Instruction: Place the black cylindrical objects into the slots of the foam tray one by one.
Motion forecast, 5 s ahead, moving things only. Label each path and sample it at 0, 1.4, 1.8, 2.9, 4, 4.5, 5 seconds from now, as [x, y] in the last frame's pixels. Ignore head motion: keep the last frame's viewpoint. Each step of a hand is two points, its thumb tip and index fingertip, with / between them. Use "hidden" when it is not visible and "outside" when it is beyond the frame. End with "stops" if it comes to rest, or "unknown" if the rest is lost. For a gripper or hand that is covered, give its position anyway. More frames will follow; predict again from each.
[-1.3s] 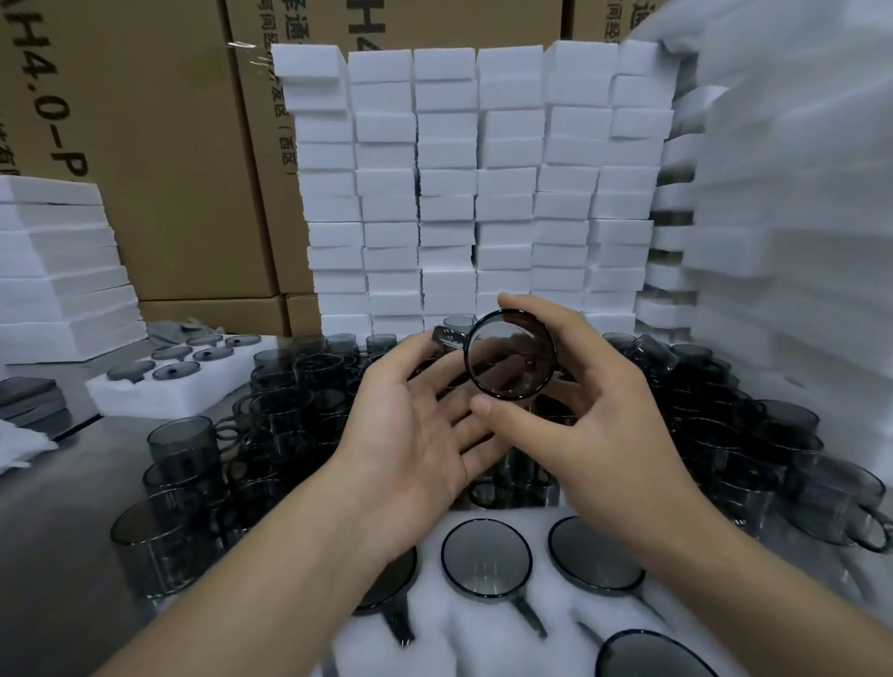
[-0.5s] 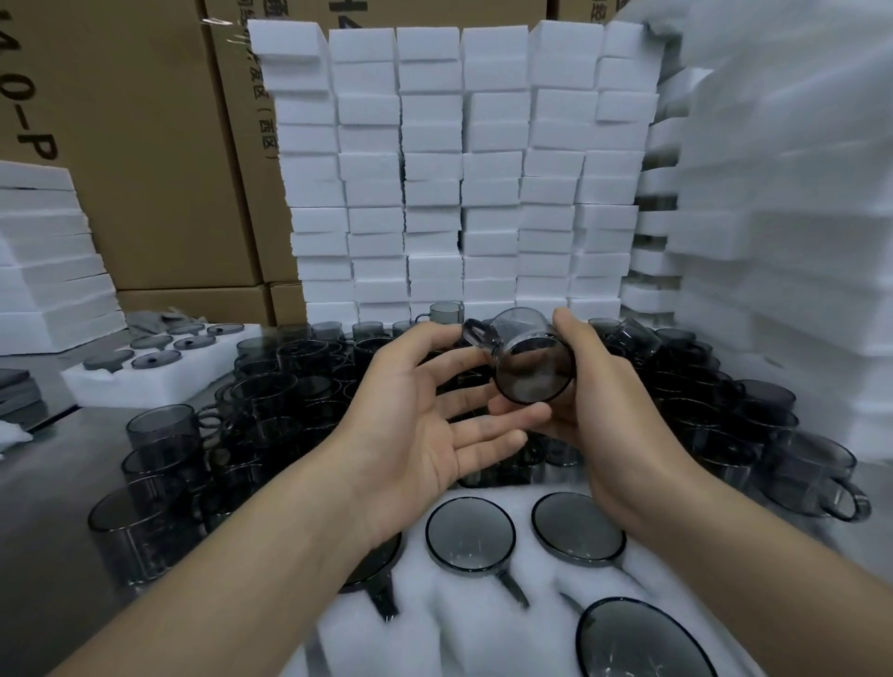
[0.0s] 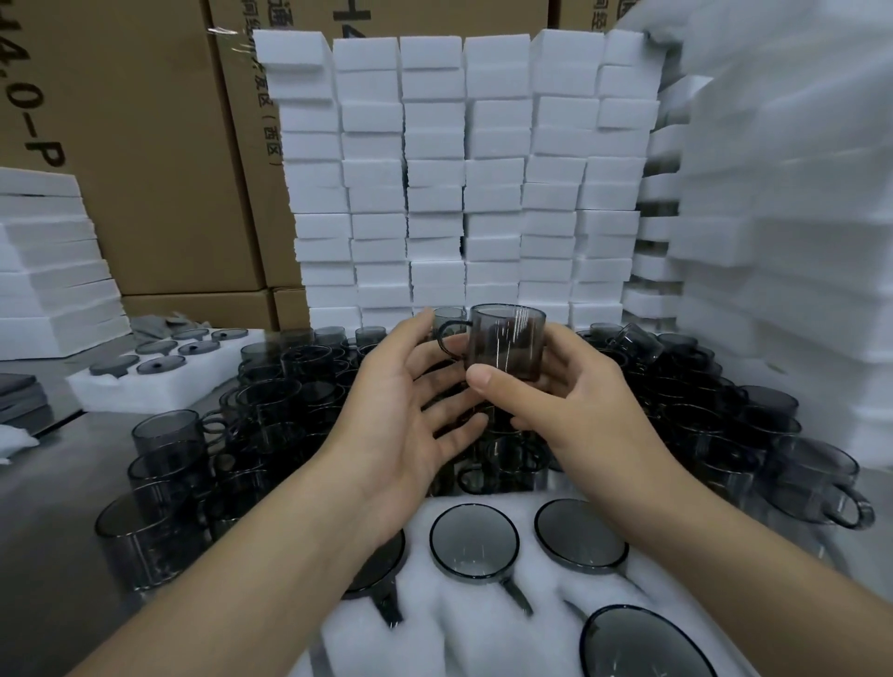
smoky glass cup with handle: [505, 342] [495, 337] [485, 350] [480, 425] [484, 636] [490, 662] outside
left hand: [438, 314]/[481, 338] [479, 313]/[507, 321] [479, 331]/[489, 317] [437, 323]/[489, 381] [436, 334]/[477, 369] [433, 329]/[479, 371] [424, 334]/[451, 364]
right hand: [479, 376]/[484, 336] [464, 399]/[523, 318] [493, 347]/[505, 294] [469, 405]/[462, 410] outside/[487, 583] unknown

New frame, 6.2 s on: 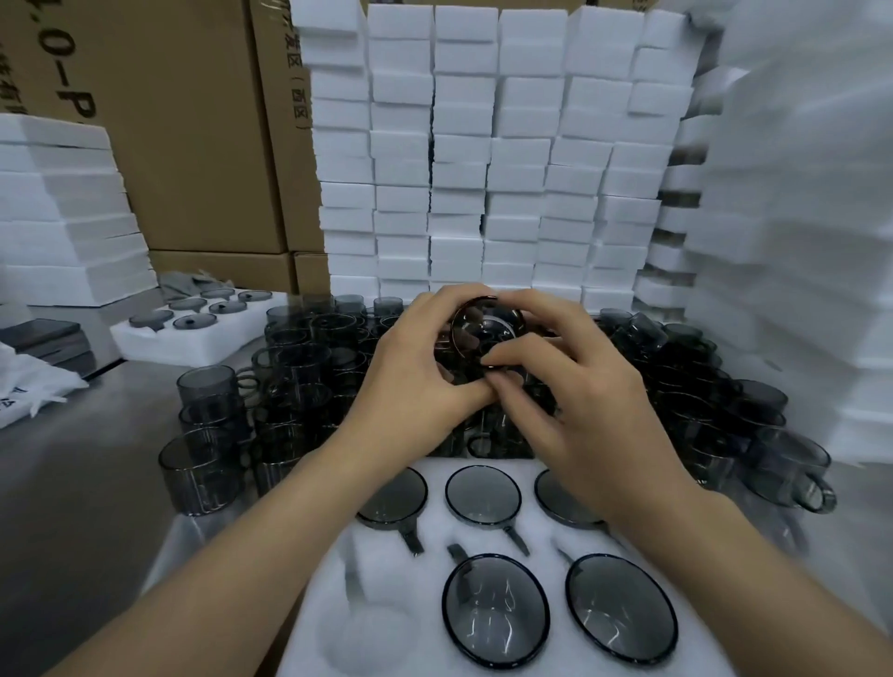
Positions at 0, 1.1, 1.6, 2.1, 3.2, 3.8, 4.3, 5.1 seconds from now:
smoky glass cup with handle: [487, 332] [519, 321] [519, 308] [542, 298] [524, 344] [508, 334] [479, 373] [334, 591]
left hand: [509, 372]/[502, 294] [498, 361]/[486, 258] [514, 344]/[472, 240] [493, 327]/[501, 282] [462, 303]/[497, 321] [465, 317]/[516, 336] [440, 325]/[482, 327] [419, 303]/[459, 324]
right hand: [503, 373]/[495, 357] [509, 364]/[540, 281] [543, 357]/[556, 256] [567, 277]/[530, 321] [497, 370]/[524, 308] [488, 378]/[509, 306] [457, 392]/[459, 330] outside/[314, 515]

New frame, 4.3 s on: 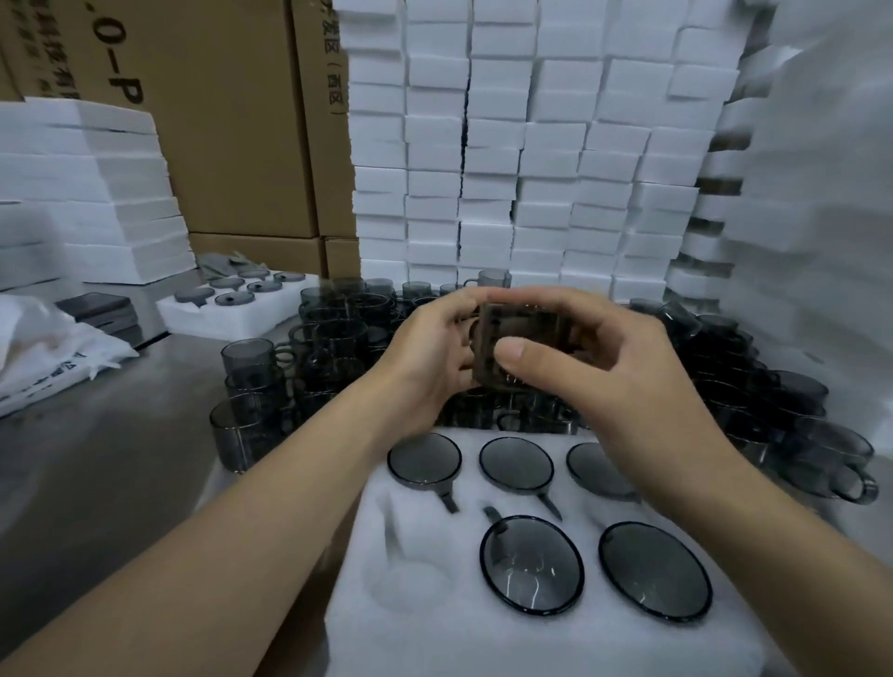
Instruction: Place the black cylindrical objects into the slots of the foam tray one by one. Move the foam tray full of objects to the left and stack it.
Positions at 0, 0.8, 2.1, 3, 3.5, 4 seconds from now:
smoky glass cup with handle: [532, 564] [532, 564] [532, 564] [532, 564] [560, 618] hidden
smoky glass cup with handle: [516, 345] [388, 526] [397, 560] [421, 572] outside hidden
white six-slot foam tray: [533, 551] [533, 551] [533, 551] [560, 551] [528, 554] hidden
left hand: [474, 302]/[515, 305] [455, 280]/[493, 301] [457, 274]/[495, 303] [437, 516]/[451, 540] outside/[262, 476] unknown
right hand: [499, 357]/[500, 301] [367, 617]/[363, 465] [387, 612]/[367, 506] [511, 388]/[573, 424] [594, 309]/[586, 381] unknown

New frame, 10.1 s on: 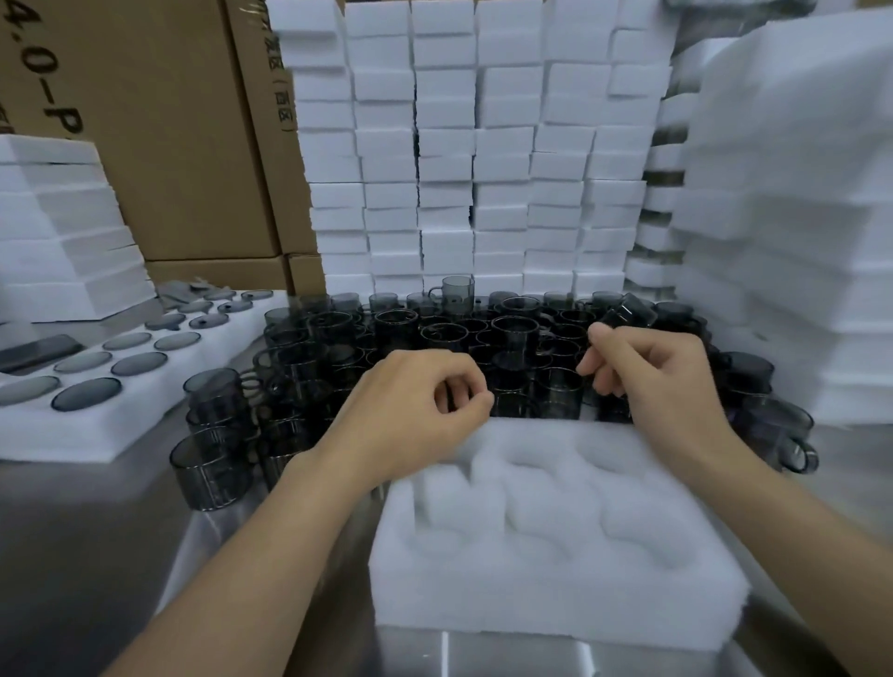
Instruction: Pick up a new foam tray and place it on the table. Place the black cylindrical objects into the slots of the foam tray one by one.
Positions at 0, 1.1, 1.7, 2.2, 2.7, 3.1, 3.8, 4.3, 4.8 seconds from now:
smoky glass cup with handle: [444, 343] [444, 343] [465, 354] [533, 356] [551, 339] [555, 343] [555, 329] [561, 350] [545, 335]
left hand: [487, 394]/[484, 404] [440, 357]/[435, 318] [484, 356]/[491, 342] [539, 395]/[537, 318] [555, 382]/[518, 286] [555, 381]/[516, 289] [503, 372]/[518, 293] [545, 369]/[523, 298] [547, 374]/[515, 314]
right hand: [593, 324]/[584, 374] [567, 369]/[586, 411] [558, 371]/[547, 339] [540, 407]/[538, 313] [555, 378]/[567, 290] [552, 378]/[558, 288] [578, 335]/[540, 352] [595, 324]/[544, 357] [545, 372]/[550, 306]

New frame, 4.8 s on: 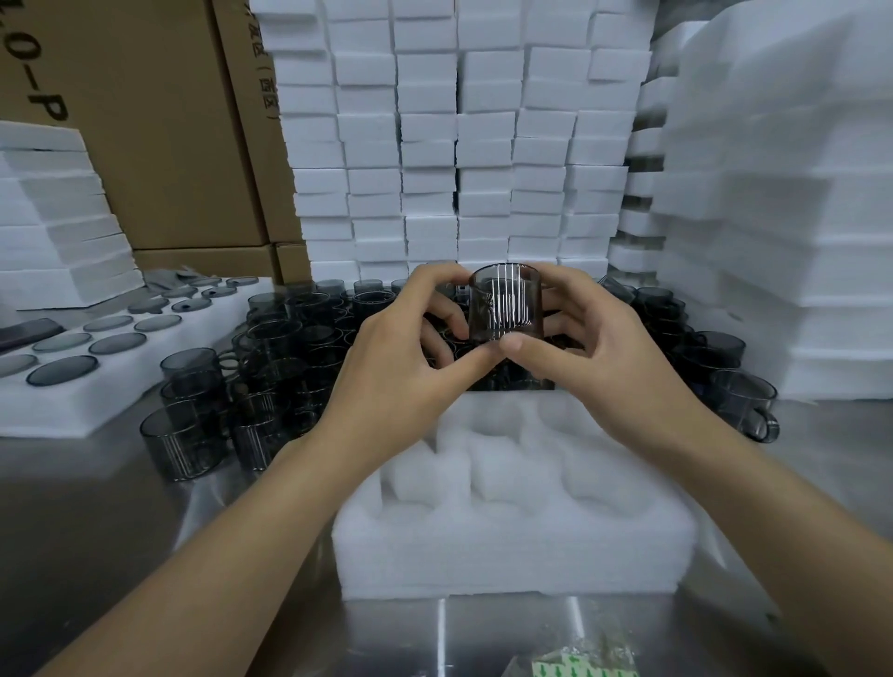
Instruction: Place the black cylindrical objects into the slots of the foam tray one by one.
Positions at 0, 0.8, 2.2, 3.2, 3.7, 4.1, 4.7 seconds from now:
smoky glass cup with handle: [504, 302] [489, 314] [523, 349] [611, 479] stops
left hand: [506, 340]/[477, 283] [503, 353]/[475, 289] [507, 381]/[498, 301] [468, 361]/[496, 323] [468, 359]/[496, 333] [465, 355]/[494, 339] [467, 358]/[493, 348]
right hand: [504, 338]/[512, 276] [504, 353]/[516, 289] [505, 339]/[506, 298] [601, 529]/[606, 439] [632, 560]/[610, 453] [596, 520]/[566, 455] [542, 416]/[614, 414]

